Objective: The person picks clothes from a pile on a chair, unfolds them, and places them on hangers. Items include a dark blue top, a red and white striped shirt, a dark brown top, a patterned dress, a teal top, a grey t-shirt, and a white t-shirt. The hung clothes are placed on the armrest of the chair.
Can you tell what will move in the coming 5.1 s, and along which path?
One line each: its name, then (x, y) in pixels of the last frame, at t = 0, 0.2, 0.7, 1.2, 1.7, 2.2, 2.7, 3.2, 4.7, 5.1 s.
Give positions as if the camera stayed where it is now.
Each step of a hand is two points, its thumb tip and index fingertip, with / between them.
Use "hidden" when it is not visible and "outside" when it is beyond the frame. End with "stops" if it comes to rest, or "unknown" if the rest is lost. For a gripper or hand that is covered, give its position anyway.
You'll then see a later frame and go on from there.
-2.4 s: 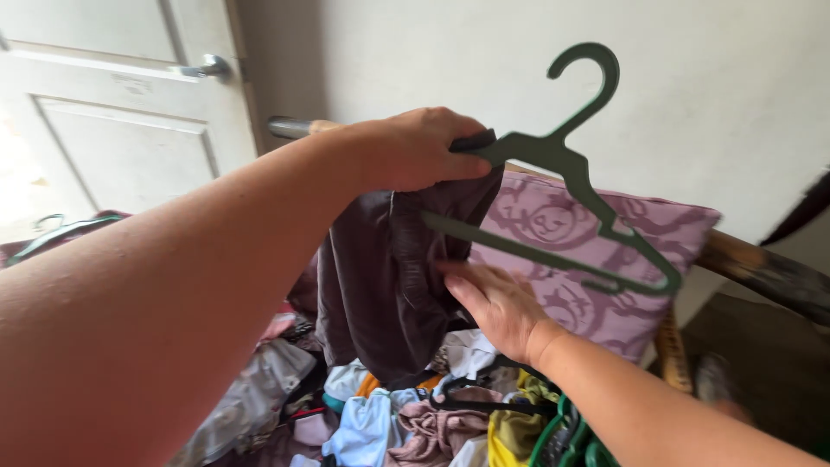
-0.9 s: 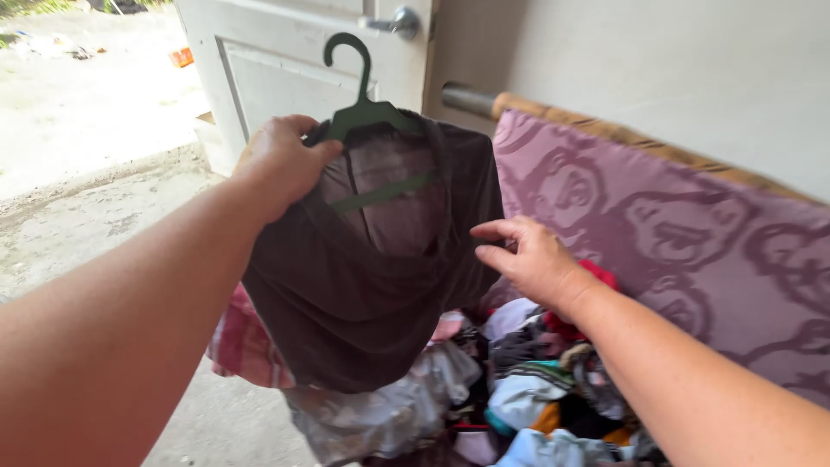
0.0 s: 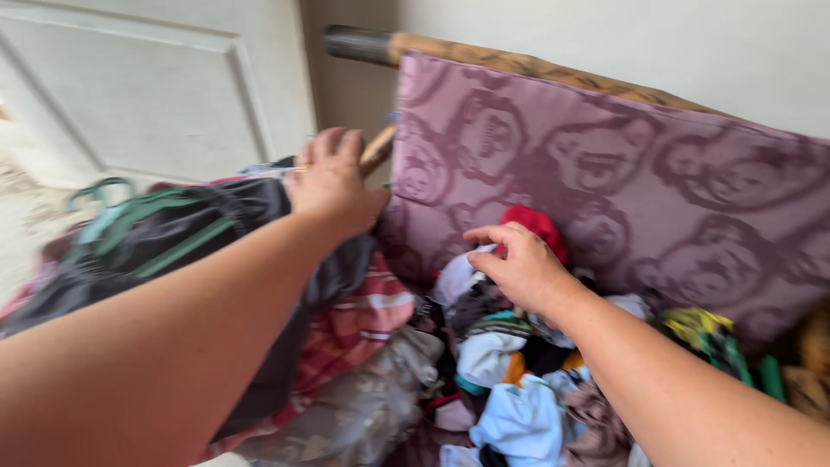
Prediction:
dark floral patterned pants: hidden outside outside outside outside (769, 316) (698, 425) outside hidden outside
left hand: (381, 200)/(357, 129) (530, 234)/(519, 160) (693, 379)/(681, 318) (663, 364)/(649, 308) (747, 445)/(699, 357) (768, 363)/(739, 306) (757, 184)/(812, 216) outside unknown
right hand: (471, 260)/(470, 241) (572, 306)/(570, 286) (726, 463)/(714, 450) outside (741, 387)/(736, 382) outside outside/(768, 299) unknown

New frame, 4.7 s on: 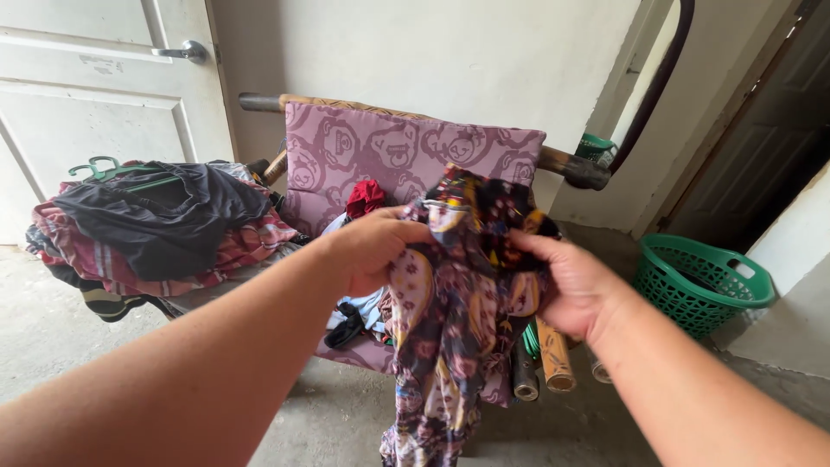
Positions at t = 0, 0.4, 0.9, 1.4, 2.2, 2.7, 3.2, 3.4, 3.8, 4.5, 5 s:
dark floral patterned pants: (454, 298) (439, 321) (431, 334) (426, 350) (426, 334) (416, 291) (414, 228) (415, 238) (416, 236) (424, 251) (414, 268)
green plastic hanger: hidden hidden hidden hidden hidden hidden hidden hidden hidden (515, 292) (492, 248)
left hand: (441, 237)/(457, 229) (319, 200)/(328, 195) (385, 254)/(351, 220) (292, 212)/(298, 208) (322, 214)/(346, 179) (357, 186)/(344, 173) (378, 144)/(384, 159) (386, 183)/(379, 187) (404, 197)/(407, 204) (401, 211)/(414, 217) (377, 223)/(386, 229)
right hand: (512, 232)/(488, 234) (590, 215)/(577, 216) (561, 229)/(564, 220) (616, 287)/(611, 270) (595, 252)/(591, 254) (576, 223)/(569, 216) (518, 186)/(519, 185) (512, 196)/(512, 195) (478, 228)/(479, 238) (497, 285)/(497, 284) (473, 229)/(475, 228)

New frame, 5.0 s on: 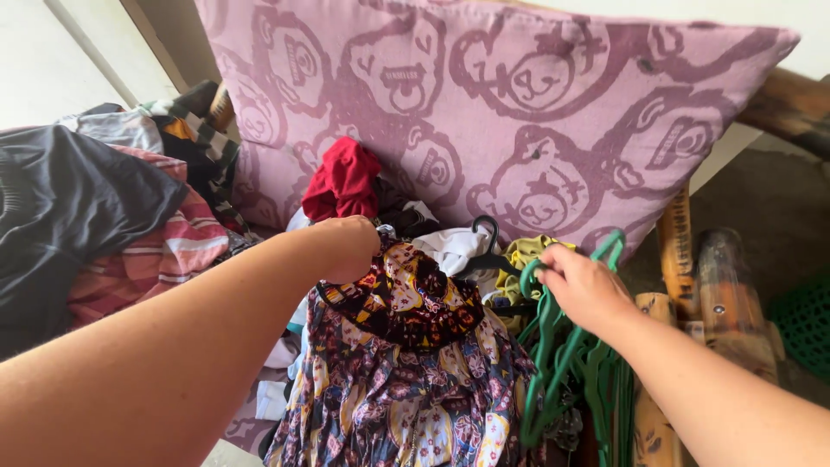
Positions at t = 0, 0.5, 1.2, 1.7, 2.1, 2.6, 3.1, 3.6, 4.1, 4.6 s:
dark floral patterned pants: (409, 370) (393, 396) outside outside outside outside hidden hidden outside outside
green plastic hanger: (577, 318) (481, 236) (387, 265) (335, 330) hidden hidden hidden hidden hidden outside
left hand: (347, 264)/(370, 263) (335, 284)/(350, 268) (294, 277)/(308, 266) (110, 458)/(121, 397) unknown
right hand: (542, 274)/(548, 266) (493, 175)/(502, 174) (458, 198)/(468, 194) (495, 369)/(482, 345) (299, 446)/(319, 411) outside unknown

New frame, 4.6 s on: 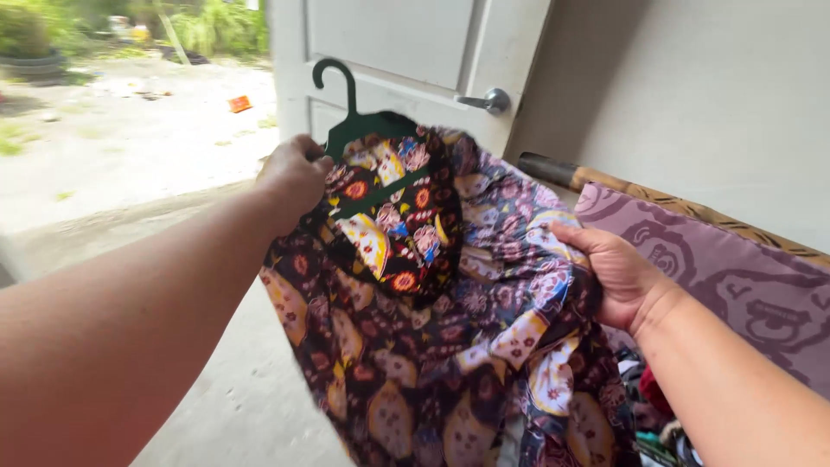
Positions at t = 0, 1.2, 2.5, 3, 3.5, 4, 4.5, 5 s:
dark floral patterned pants: (447, 311) (399, 271) (488, 237) stops
green plastic hanger: (361, 132) (391, 204) stops
red garment: (652, 387) (652, 387) (687, 376) outside outside stops
dark brown-grey t-shirt: hidden hidden (637, 418) (683, 385) (725, 406) (752, 332) (795, 395) outside
left hand: (331, 159)/(322, 156) (396, 210)/(389, 183) (656, 398)/(655, 366) (680, 430)/(669, 404) (730, 413)/(724, 417) (796, 241)/(797, 250) outside outside
right hand: (548, 222)/(519, 226) (492, 268)/(525, 257) (714, 385)/(708, 389) outside (815, 423)/(800, 414) (787, 348)/(768, 339) outside outside

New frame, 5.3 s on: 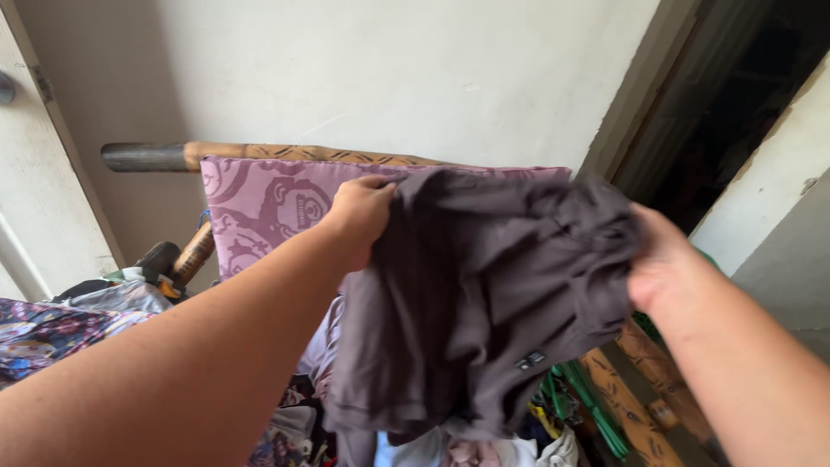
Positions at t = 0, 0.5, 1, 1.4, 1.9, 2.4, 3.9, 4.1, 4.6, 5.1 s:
dark brown-grey t-shirt: (480, 298) (651, 394) outside outside outside outside outside (559, 433) (532, 423) (525, 410)
green plastic hanger: hidden hidden hidden hidden hidden hidden (615, 416) (615, 416) (615, 416) (568, 357)
left hand: (398, 180)/(399, 181) (704, 336)/(619, 194) (706, 232)/(694, 205) outside/(692, 232) outside outside (532, 335)/(541, 349) (514, 318)/(525, 327) (492, 316)/(497, 322) (495, 315)/(497, 319)
right hand: (580, 195)/(555, 208) (678, 209)/(650, 201) (695, 344)/(649, 307) (798, 277)/(751, 271) outside outside/(722, 436) (637, 377)/(623, 377) (597, 342)/(593, 344) (548, 353)/(536, 349) (550, 364)/(532, 350)

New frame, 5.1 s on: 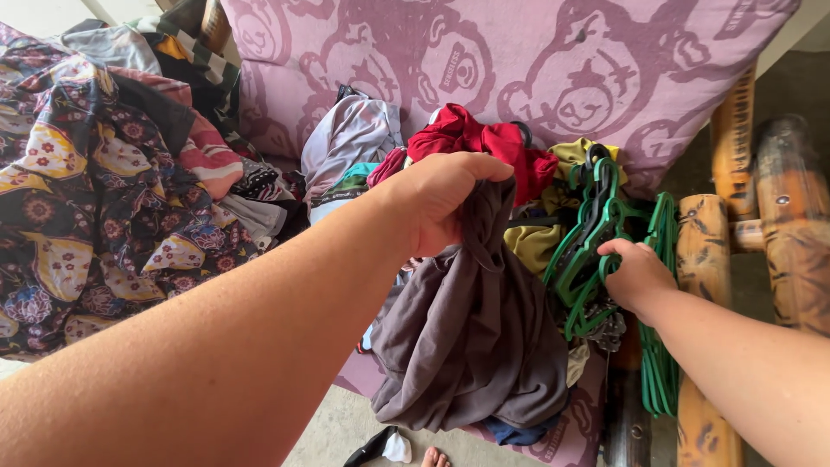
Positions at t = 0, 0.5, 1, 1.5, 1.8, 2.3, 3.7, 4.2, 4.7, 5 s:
dark brown-grey t-shirt: (467, 324) (479, 335) (454, 336) (432, 363) (379, 375) outside outside outside outside outside
green plastic hanger: (648, 285) (651, 292) (611, 263) (631, 91) hidden hidden hidden hidden hidden hidden
left hand: (504, 168)/(511, 178) (508, 176)/(514, 187) (477, 169)/(483, 179) (388, 180)/(385, 168) (333, 174)/(325, 159) outside unknown
right hand: (618, 282)/(602, 254) (622, 269)/(610, 255) (605, 194)/(595, 181) outside outside outside outside outside outside (49, 180)/(112, 170)

